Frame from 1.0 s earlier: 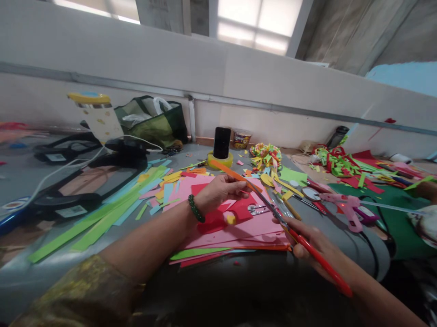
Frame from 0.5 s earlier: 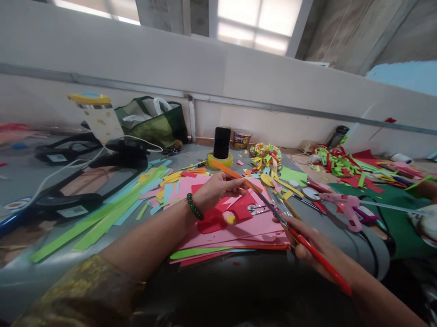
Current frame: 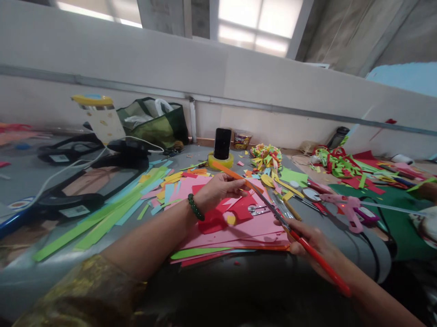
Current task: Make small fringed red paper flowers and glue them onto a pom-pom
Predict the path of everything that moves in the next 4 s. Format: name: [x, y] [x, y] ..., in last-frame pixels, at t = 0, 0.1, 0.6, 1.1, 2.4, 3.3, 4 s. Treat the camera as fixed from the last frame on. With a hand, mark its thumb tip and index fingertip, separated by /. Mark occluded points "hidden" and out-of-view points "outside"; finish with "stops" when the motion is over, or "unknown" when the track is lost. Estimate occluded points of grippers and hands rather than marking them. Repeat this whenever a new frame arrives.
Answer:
red-handled scissors: [295, 235] [295, 235] [313, 222] [309, 223] [316, 208] stops
left hand: [252, 182]/[247, 185] [252, 182]/[248, 186] [251, 186]/[246, 185] [251, 186]/[246, 187] [246, 182]/[241, 184] [241, 171]/[240, 168] [247, 178]/[240, 181]

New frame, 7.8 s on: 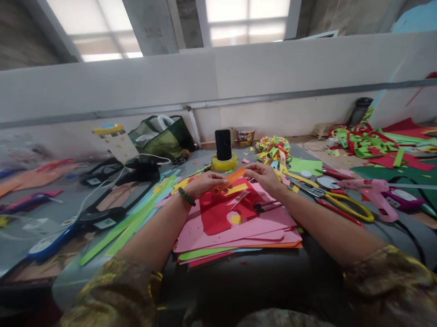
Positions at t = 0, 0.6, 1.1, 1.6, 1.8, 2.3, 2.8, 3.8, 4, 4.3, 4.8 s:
pink paper strip: [238, 200] [239, 199] [245, 196] [242, 196] [236, 189] [236, 187] [238, 188] [236, 192] [236, 192] [239, 191] [240, 187]
left hand: [233, 184]/[228, 187] [228, 181]/[224, 179] [224, 180]/[220, 182] unknown
right hand: [241, 171]/[243, 174] [244, 197]/[249, 195] [247, 194]/[252, 191] [243, 193]/[248, 192] [239, 189]/[243, 189] [237, 188]/[236, 187] [239, 187]/[237, 187] [240, 186]/[238, 184] [239, 188]/[237, 183] [243, 184]/[245, 179] [243, 183]/[246, 175]

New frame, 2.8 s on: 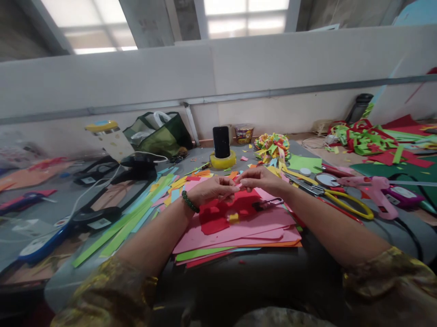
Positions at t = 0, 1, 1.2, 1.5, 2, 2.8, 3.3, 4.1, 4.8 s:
red-handled scissors: [324, 197] [324, 197] [324, 197] [324, 197] [324, 197] [324, 197] [324, 197] [338, 199] [352, 200]
pink paper strip: [236, 186] [234, 191] [235, 191] [237, 190] [238, 185] [233, 173] [236, 181] [227, 173] [227, 174]
left hand: [244, 191]/[235, 194] [248, 191]/[238, 201] [247, 192]/[237, 201] [247, 189]/[235, 200] [244, 188]/[238, 195] [242, 178]/[236, 182] [239, 175]/[235, 179] [240, 177]/[236, 178] [243, 176]/[239, 180]
right hand: [238, 185]/[235, 185] [239, 184]/[236, 182] [238, 187]/[236, 181] [242, 182]/[243, 177] [242, 181]/[245, 173] [234, 184]/[243, 188] [235, 185]/[246, 189] unknown

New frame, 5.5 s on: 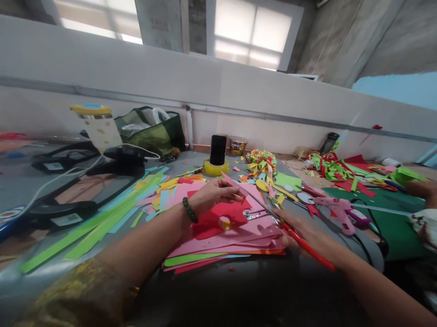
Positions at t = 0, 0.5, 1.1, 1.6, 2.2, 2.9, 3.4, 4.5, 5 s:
right hand: [277, 239]/[263, 211] [273, 237]/[262, 213] [269, 235]/[261, 213] [266, 234]/[260, 215] [266, 235]/[262, 215] [273, 236]/[264, 214] [272, 238]/[264, 214] [271, 237]/[265, 216] [270, 243]/[267, 214]

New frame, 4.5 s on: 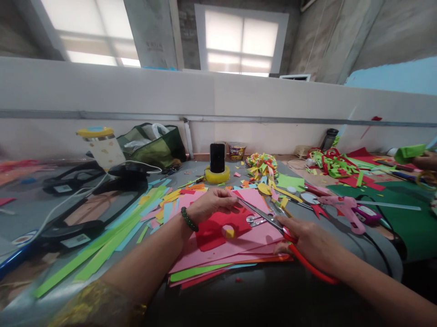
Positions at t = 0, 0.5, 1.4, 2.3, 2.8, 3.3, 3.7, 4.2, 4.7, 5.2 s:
red-handled scissors: [288, 236] [290, 238] [286, 238] [285, 239] [283, 239] [282, 239] [292, 219] [310, 220] [306, 217] [309, 213]
pink paper strip: [237, 195] [237, 195] [237, 196] [236, 196] [236, 195] [236, 195] [236, 196] [240, 197] [234, 186] [231, 179]
left hand: [245, 200]/[238, 204] [245, 201]/[240, 204] [247, 207]/[243, 209] [248, 208]/[245, 212] [248, 208]/[244, 211] [248, 209]/[245, 213] [249, 206]/[243, 211] [242, 193]/[239, 200] [238, 185]/[237, 188] [230, 178]/[230, 179]
right hand: [277, 242]/[270, 221] [276, 249]/[272, 218] [271, 243]/[266, 220] [271, 243]/[265, 219] [269, 244]/[264, 220] [267, 245]/[264, 222] [278, 215]/[279, 206] [308, 222]/[305, 212] [300, 204]/[293, 204] [229, 181]/[233, 181]

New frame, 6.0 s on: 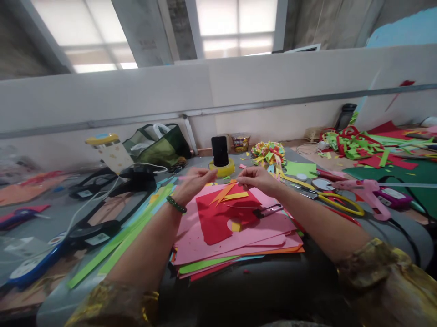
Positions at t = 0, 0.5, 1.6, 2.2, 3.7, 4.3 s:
orange paper strip: [224, 193] [224, 193] [224, 193] [227, 186] [242, 202] [247, 202]
pink paper strip: [236, 180] [236, 183] [242, 187] [242, 198] [247, 204] [247, 208]
yellow paper strip: [236, 195] [236, 195] [236, 195] [236, 195] [243, 216] [242, 218]
left hand: [222, 171]/[216, 185] [240, 186]/[237, 195] [199, 176]/[203, 182] [226, 192]/[220, 195] [246, 200]/[235, 203] [249, 210]/[240, 209]
right hand: [234, 181]/[239, 182] [233, 187]/[235, 183] [244, 178]/[241, 173] [239, 190]/[245, 187] [236, 180]/[238, 178] [376, 188]/[393, 199]

